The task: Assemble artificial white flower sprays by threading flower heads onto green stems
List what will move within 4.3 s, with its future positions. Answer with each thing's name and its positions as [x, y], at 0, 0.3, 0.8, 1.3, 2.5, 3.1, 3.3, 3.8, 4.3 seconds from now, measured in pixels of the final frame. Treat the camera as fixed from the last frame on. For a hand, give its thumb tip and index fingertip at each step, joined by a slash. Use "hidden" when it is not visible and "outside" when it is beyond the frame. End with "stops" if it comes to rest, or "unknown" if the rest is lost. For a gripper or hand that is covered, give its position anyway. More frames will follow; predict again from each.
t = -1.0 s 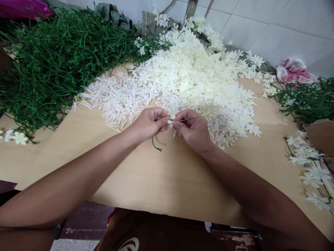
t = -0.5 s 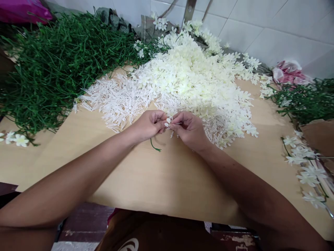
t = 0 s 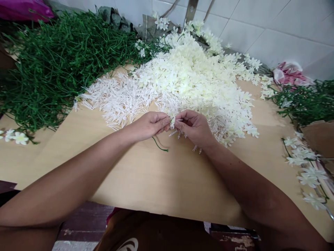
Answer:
green branched stem: [156, 142] [156, 143] [153, 142] [150, 145] [149, 139] stops
white flower head: [172, 122] [171, 123] [169, 123] [171, 129] hidden hidden hidden hidden hidden
left hand: [173, 120]/[167, 131] [171, 120]/[165, 131] [169, 120]/[164, 127] [169, 127]/[160, 135] [170, 108]/[169, 110] [171, 112]/[172, 110] [171, 112]/[173, 109] [173, 112]/[174, 107] [176, 109]/[176, 104]
right hand: [171, 125]/[176, 123] [173, 123]/[176, 126] [168, 122]/[176, 125] [175, 128]/[177, 127] [187, 111]/[184, 115] [181, 112]/[179, 116] [182, 112]/[180, 115] [181, 113]/[181, 117] [182, 112]/[186, 115]

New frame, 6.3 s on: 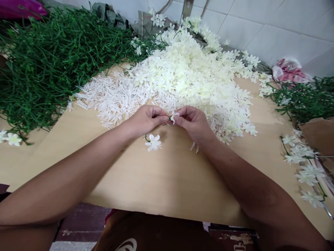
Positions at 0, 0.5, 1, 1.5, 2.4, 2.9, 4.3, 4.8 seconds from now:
green branched stem: [147, 135] [141, 139] [143, 139] [144, 137] [170, 118] [151, 139] [208, 118] [239, 130]
white flower head: [153, 142] [146, 146] [151, 148] [150, 144] [151, 142] [155, 146] [204, 145] hidden
white flower head: [174, 116] [170, 126] [171, 124] [173, 120] [178, 116] [174, 121] [234, 117] hidden
left hand: [172, 120]/[169, 123] [167, 127]/[166, 130] [170, 124]/[167, 129] [171, 117]/[161, 127] [174, 114]/[163, 125] [173, 117]/[164, 127] [172, 103]/[171, 118] [174, 111]/[173, 121]
right hand: [171, 118]/[177, 118] [169, 128]/[175, 126] [168, 128]/[176, 124] [170, 124]/[176, 121] [177, 119]/[181, 118] [170, 127]/[179, 123] [249, 141]/[248, 134] [236, 121]/[232, 122]

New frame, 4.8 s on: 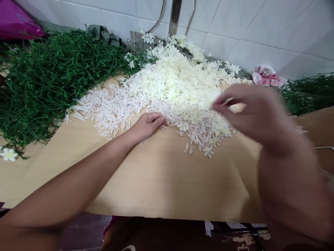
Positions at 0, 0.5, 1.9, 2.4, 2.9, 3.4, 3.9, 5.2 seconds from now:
green branched stem: [228, 130] [271, 144] stops
white flower head: hidden hidden [167, 95] [174, 110] [175, 110] [177, 109] [177, 112] [175, 112]
left hand: [167, 118]/[167, 126] [166, 118]/[166, 127] [168, 97]/[167, 96] [175, 111]/[170, 116] [175, 113]/[169, 118] [173, 110]/[173, 110] [175, 113]/[176, 110] [177, 115]/[173, 111]
right hand: [220, 123]/[217, 124] [187, 109]/[187, 111] [194, 97]/[197, 99] [179, 111]/[183, 113] [180, 112]/[182, 114] [183, 109]/[185, 111] [182, 109]/[184, 112] [179, 113]/[182, 115]

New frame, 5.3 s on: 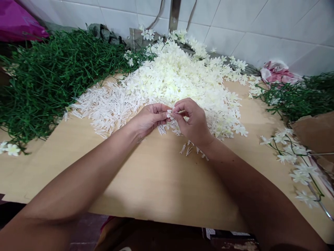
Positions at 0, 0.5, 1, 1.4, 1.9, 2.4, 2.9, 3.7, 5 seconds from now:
white flower head: [170, 114] [175, 114] [169, 125] [166, 125] [163, 124] [165, 125] [165, 126] [167, 124] [168, 118]
green branched stem: hidden hidden hidden hidden hidden hidden hidden outside [155, 137]
tangled bunch of green stems: [59, 79] [59, 79] [59, 79] [51, 76] [45, 68] [51, 54] [40, 62] [51, 74] [51, 74]
left hand: [173, 115]/[169, 112] [164, 123]/[165, 121] [144, 100]/[147, 102] [105, 74]/[91, 58] [94, 71]/[82, 65] [65, 41]/[57, 38] [92, 91]/[90, 77] outside [160, 114]/[157, 123]
right hand: [174, 112]/[177, 116] [172, 113]/[177, 113] [164, 125]/[171, 125] [164, 125]/[170, 126] [164, 126]/[168, 126] [164, 126]/[168, 127] [165, 127]/[169, 128] [163, 126]/[170, 125] [166, 121]/[171, 120]

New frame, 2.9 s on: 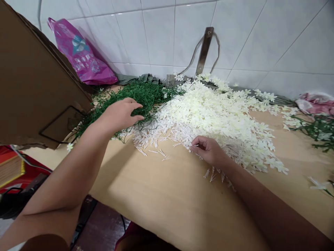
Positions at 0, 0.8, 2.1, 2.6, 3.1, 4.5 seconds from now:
white flower head: [190, 147] [193, 146] [196, 141] [201, 138] [199, 139] [196, 144]
green branched stem: hidden [142, 66] [182, 156] [182, 155] [181, 155] [184, 157]
tangled bunch of green stems: [128, 103] [125, 111] stops
left hand: [141, 116]/[141, 107] [143, 70]/[141, 65] [188, 137]/[184, 144] [192, 132]/[189, 130] [192, 137]/[191, 140] [201, 143]/[190, 149]
right hand: [191, 148]/[194, 149] [190, 147]/[196, 147] [195, 143]/[198, 143] [202, 139]/[203, 138] [201, 138]/[204, 138] [193, 149]/[201, 145]

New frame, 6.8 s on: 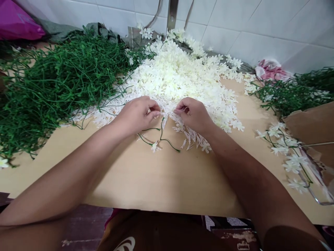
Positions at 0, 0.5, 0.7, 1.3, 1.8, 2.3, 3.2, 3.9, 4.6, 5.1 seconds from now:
left hand: [159, 114]/[159, 114] [165, 108]/[162, 115] [164, 102]/[160, 111] [166, 107]/[159, 109] [165, 106]/[159, 108] [164, 105]/[159, 109] [162, 106]/[158, 108] [166, 109]/[161, 110] [166, 109]/[162, 106] [168, 110]/[164, 109]
right hand: [176, 111]/[179, 113] [174, 111]/[178, 113] [173, 110]/[177, 110] [175, 115]/[178, 119] [169, 121]/[173, 117] [171, 116]/[172, 115] [175, 102]/[181, 108] [171, 110]/[175, 108] [173, 103]/[180, 103] [171, 109]/[173, 108]

